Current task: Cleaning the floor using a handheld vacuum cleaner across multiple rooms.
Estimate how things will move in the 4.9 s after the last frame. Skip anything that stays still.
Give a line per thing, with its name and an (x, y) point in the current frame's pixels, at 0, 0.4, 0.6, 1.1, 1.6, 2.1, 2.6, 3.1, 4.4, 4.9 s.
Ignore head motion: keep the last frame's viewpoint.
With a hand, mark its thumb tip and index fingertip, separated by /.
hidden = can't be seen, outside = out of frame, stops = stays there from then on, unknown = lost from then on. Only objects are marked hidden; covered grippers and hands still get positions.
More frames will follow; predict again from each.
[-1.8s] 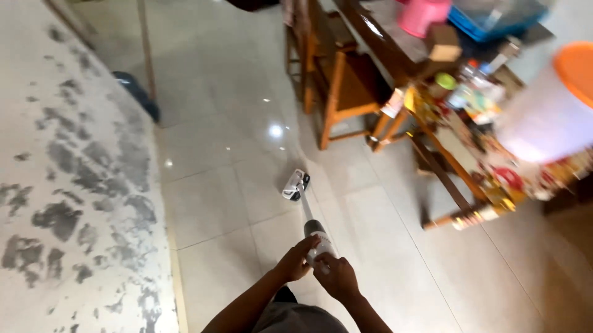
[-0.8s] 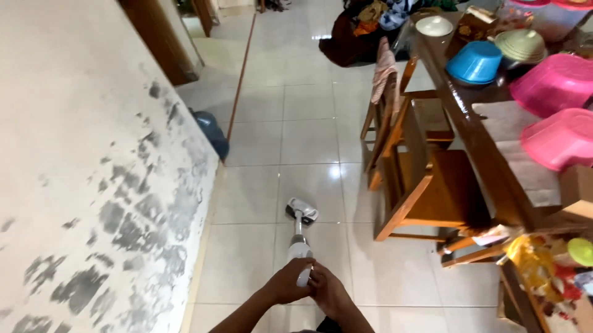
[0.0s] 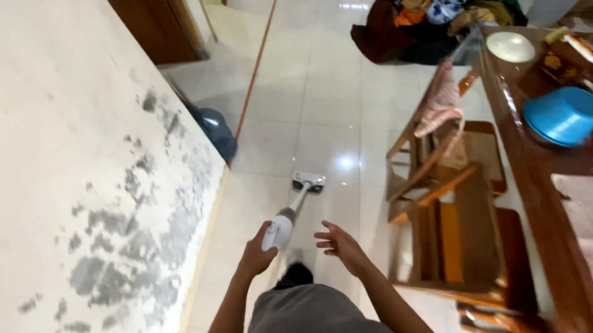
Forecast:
white stick vacuum cleaner: (286, 216) (271, 162) (287, 137) (323, 90) (331, 62) (337, 37) (363, 19) outside outside outside
left hand: (272, 253)/(268, 224) (252, 184)/(254, 165) (269, 153)/(268, 136) (315, 95)/(305, 90) (323, 80)/(316, 73) (308, 38)/(309, 31) (310, 14)/(317, 11) outside outside outside
right hand: (333, 226)/(323, 222) (317, 172)/(311, 173) (332, 157)/(329, 154) (312, 102)/(319, 83) (318, 78)/(322, 78) (339, 49)/(345, 50) (392, 21)/(390, 23) outside outside outside

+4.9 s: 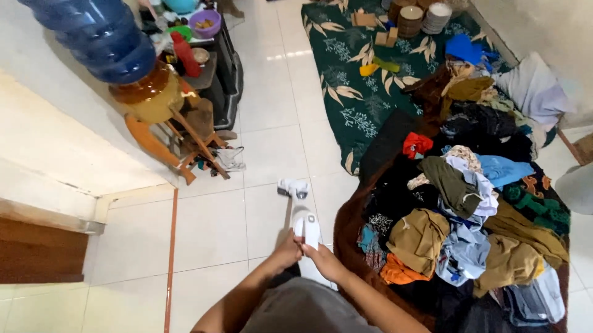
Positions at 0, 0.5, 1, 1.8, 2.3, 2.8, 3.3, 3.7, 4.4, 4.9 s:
white stick vacuum cleaner: (300, 215) (292, 149) (294, 103) (327, 81) (322, 128) (300, 184) (293, 248) outside (250, 308) outside
left hand: (305, 245)/(303, 234) (294, 174)/(289, 159) (276, 127)/(277, 124) (281, 88)/(271, 84) (264, 117)/(259, 107) (214, 176)/(217, 166) (240, 260)/(250, 243) (231, 312)/(243, 289) outside outside
right hand: (304, 244)/(296, 248) (295, 170)/(290, 178) (295, 128)/(289, 130) (346, 102)/(343, 106) (331, 160)/(329, 165) (301, 230)/(308, 232) (286, 309)/(296, 304) outside outside outside

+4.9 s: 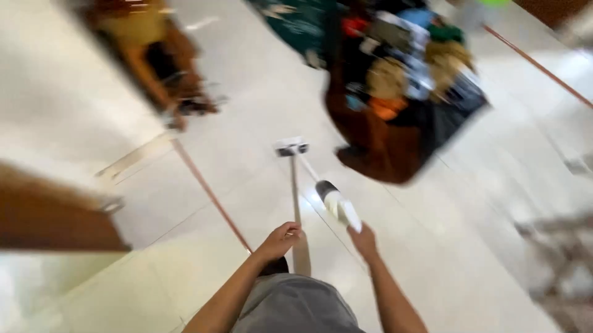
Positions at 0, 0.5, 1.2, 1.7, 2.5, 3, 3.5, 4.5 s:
white stick vacuum cleaner: (325, 190) (396, 328) (342, 234) (325, 238) (435, 321) outside (585, 281) outside
left hand: (301, 234)/(302, 224) (367, 292)/(375, 283) (311, 252)/(324, 239) (286, 235)/(298, 227) (361, 303)/(372, 305) (458, 303)/(461, 304) (499, 201)/(501, 197) outside
right hand: (349, 225)/(355, 224) outside (315, 228)/(336, 227) (273, 220)/(286, 216) (371, 313)/(388, 305) outside (535, 273)/(568, 293) outside

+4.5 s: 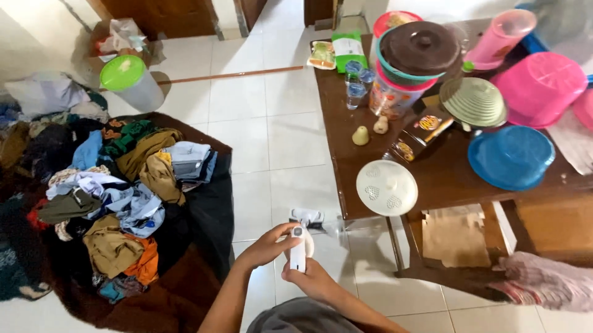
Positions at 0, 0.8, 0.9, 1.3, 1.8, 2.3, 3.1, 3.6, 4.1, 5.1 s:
white stick vacuum cleaner: (301, 237) (274, 140) (276, 134) (285, 100) (298, 106) (297, 181) outside outside outside outside
left hand: (296, 239)/(299, 227) (237, 150)/(240, 142) (242, 139)/(246, 132) (239, 130)/(243, 129) (246, 112)/(251, 109) (261, 153)/(270, 153) (244, 299)/(263, 299) outside outside outside
right hand: (286, 274)/(286, 276) (261, 167)/(262, 169) (263, 159)/(263, 160) (272, 124)/(272, 125) (295, 130)/(293, 135) (286, 218)/(283, 225) outside outside outside outside

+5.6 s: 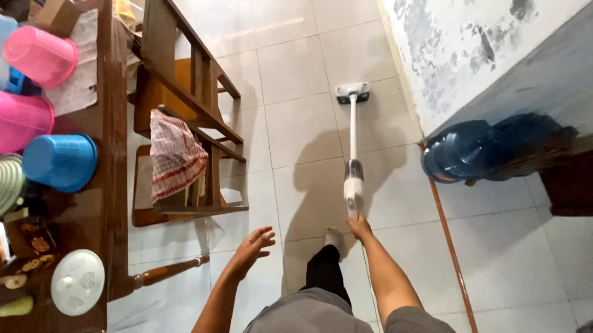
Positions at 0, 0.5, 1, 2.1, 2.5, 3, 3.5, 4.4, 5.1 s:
white stick vacuum cleaner: (353, 170) (360, 242) (351, 270) outside outside outside (369, 244) (356, 185) (363, 305)
left hand: (269, 232)/(272, 227) (228, 274)/(240, 264) (204, 331)/(218, 317) outside outside outside (271, 287)/(263, 264) (324, 308)/(307, 293) outside
right hand: (346, 217)/(353, 213) (354, 301)/(365, 298) (343, 325)/(359, 315) outside outside outside (397, 275)/(398, 259) (362, 208)/(363, 200) (390, 310)/(379, 298)

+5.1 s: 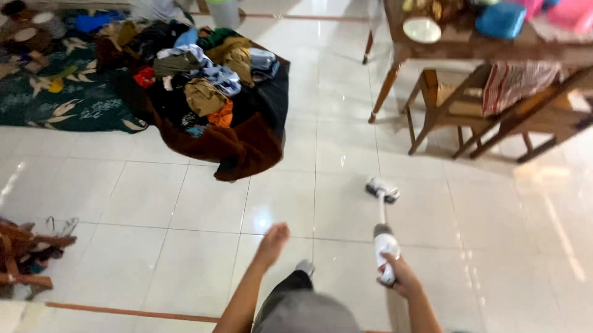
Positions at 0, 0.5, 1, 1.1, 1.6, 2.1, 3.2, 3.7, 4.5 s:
white stick vacuum cleaner: (383, 231) (309, 288) (240, 285) (222, 277) (184, 240) (171, 265) (437, 308) (510, 305) outside
left hand: (288, 232)/(288, 226) (337, 315)/(336, 281) (261, 306)/(262, 283) (242, 302)/(238, 279) (151, 310)/(146, 292) (188, 288)/(189, 280) (407, 323)/(411, 308) (465, 313)/(489, 300) outside
right hand: (382, 254)/(385, 251) (351, 319)/(343, 305) (258, 304)/(268, 280) (237, 299)/(242, 276) (200, 248)/(212, 232) (180, 264)/(190, 236) outside/(432, 322) (469, 317)/(500, 311) (592, 275)/outside

